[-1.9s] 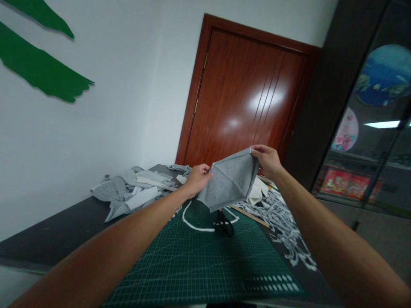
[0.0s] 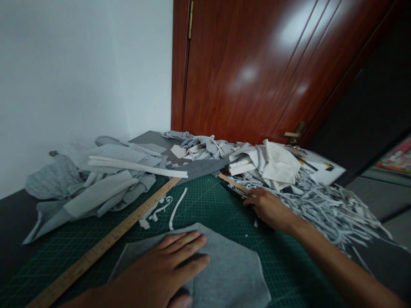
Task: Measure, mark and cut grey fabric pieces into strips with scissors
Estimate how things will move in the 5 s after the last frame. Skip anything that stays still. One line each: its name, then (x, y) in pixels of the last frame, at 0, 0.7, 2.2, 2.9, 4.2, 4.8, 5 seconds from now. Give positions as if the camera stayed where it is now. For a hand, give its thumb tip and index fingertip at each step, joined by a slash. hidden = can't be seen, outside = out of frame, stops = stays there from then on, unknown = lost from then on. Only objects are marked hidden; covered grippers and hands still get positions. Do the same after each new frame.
grey hexagonal fabric piece: (202, 269) (197, 261) (189, 255) (196, 250) (203, 241) (203, 247) (204, 248)
left hand: (182, 306)/(216, 266) (194, 234)/(201, 230) (181, 217)/(187, 218) (201, 237)/(214, 237) (209, 250)/(225, 223) (214, 266)/(224, 225) (217, 278)/(224, 225)
right hand: (254, 207)/(240, 209) (202, 241)/(200, 234) (215, 214)/(217, 220) (214, 210)/(221, 217) (231, 219)/(234, 215) (239, 251)/(239, 245) (241, 254)/(250, 260)

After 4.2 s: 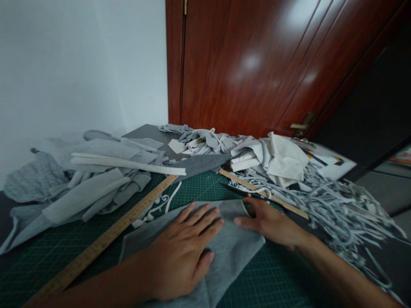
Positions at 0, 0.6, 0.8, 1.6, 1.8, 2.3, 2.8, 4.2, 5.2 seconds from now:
grey hexagonal fabric piece: (202, 246) (202, 254) (203, 255) (202, 257) (201, 257) (201, 258) (190, 259) (188, 260) (191, 259)
left hand: (209, 255)/(227, 226) (215, 274)/(226, 227) (218, 288)/(226, 227) outside/(226, 233) outside/(228, 234) outside/(229, 243) (190, 206)/(193, 206) (196, 206)/(197, 209) (190, 208)/(197, 211)
right hand: (234, 221)/(237, 216) (244, 263)/(243, 252) (245, 266)/(256, 269) (247, 265)/outside (243, 282)/outside (215, 207)/(207, 206) (206, 208)/(197, 206) (207, 211)/(206, 211) (208, 214)/(210, 214)

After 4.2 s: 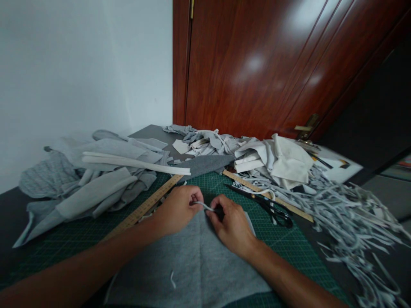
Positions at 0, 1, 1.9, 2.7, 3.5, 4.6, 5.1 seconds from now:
grey hexagonal fabric piece: (193, 258) (196, 257) (200, 253) (205, 253) (205, 249) (203, 252) (202, 253)
left hand: (201, 205)/(202, 208) (195, 207)/(201, 211) (193, 217)/(199, 223) (214, 234)/(224, 240) (218, 272)/(240, 232) (220, 274)/(238, 227) (220, 275)/(238, 227)
right hand: (211, 211)/(210, 211) (213, 214)/(215, 214) (231, 227)/(233, 224) (244, 219)/(242, 222) (236, 202)/(239, 206) (245, 264)/(246, 273) (239, 277)/(250, 306)

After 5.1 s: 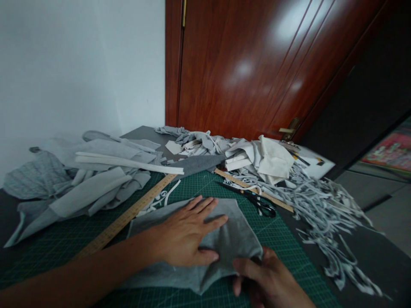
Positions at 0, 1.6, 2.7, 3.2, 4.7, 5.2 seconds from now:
grey hexagonal fabric piece: (196, 243) (193, 247) (186, 232) (190, 230) (206, 219) (183, 203)
left hand: (212, 262)/(228, 219) (215, 303)/(237, 244) (198, 254)/(207, 253) (194, 255)/(202, 251) (205, 218)/(203, 227) (205, 158)/(201, 161)
right hand: (228, 258)/(238, 282) (217, 304)/outside (205, 213)/(204, 212) (207, 187)/(201, 185) (235, 141)/(243, 150) (231, 171)/(231, 162)

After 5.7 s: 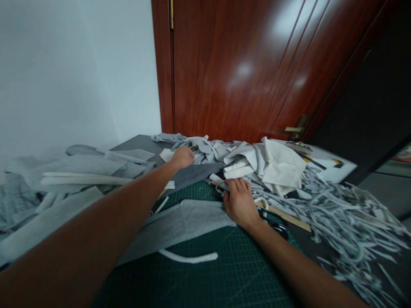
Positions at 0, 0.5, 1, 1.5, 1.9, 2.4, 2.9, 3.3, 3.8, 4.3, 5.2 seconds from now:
grey hexagonal fabric piece: (178, 225) (178, 225) (178, 225) (178, 225) (190, 216) (216, 187) (234, 170) stops
grey fabric piece with curled edges: (198, 154) (201, 153) (189, 131) (206, 190) (274, 188) (286, 201) (246, 246) (225, 240) (227, 237) hidden (188, 271)
thin white fabric strip: (181, 259) (181, 259) (181, 259) (181, 259) (181, 259) (212, 226) hidden hidden hidden hidden hidden
left hand: (200, 158)/(196, 154) (201, 160)/(198, 155) (177, 105)/(182, 103) (200, 142)/(199, 134) (180, 286)/(191, 267) (214, 166)/(220, 162) (263, 213)/(256, 216) (239, 227)/(227, 206) (214, 211)/(198, 194) (229, 266)/(236, 200) (176, 218)/(174, 202)
right hand: (227, 192)/(223, 184) (228, 193)/(222, 186) (229, 193)/(223, 186) (208, 183)/(209, 178) (284, 174)/(281, 179) (296, 188)/(289, 188) (259, 210)/(250, 228) (240, 224)/(236, 229) (279, 203)/(269, 214) (251, 298)/(257, 226) (252, 226)/(260, 217)

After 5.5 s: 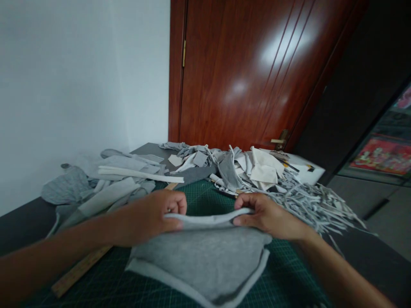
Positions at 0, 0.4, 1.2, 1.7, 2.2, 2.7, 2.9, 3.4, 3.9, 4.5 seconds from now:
grey fabric piece with curled edges: (202, 255) (203, 264) (202, 254) (202, 255) (202, 254) (202, 250) (202, 251) (199, 251) (200, 247) (205, 247)
left hand: (180, 224)/(181, 221) (198, 257)/(205, 263) (195, 281)/(208, 232) outside/(205, 227) outside/(213, 228) outside/(210, 236) (192, 295)/(201, 231) (162, 278)/(186, 229) (201, 247)/(210, 224) (184, 235)/(187, 221)
right hand: (234, 221)/(237, 216) (215, 255)/(206, 255) (204, 303)/(204, 230) (212, 255)/(201, 226) (173, 259)/(192, 207) (192, 237)/(187, 231) (192, 258)/(185, 240) (160, 305)/(173, 227) (173, 260)/(167, 232) (160, 297)/(172, 227)

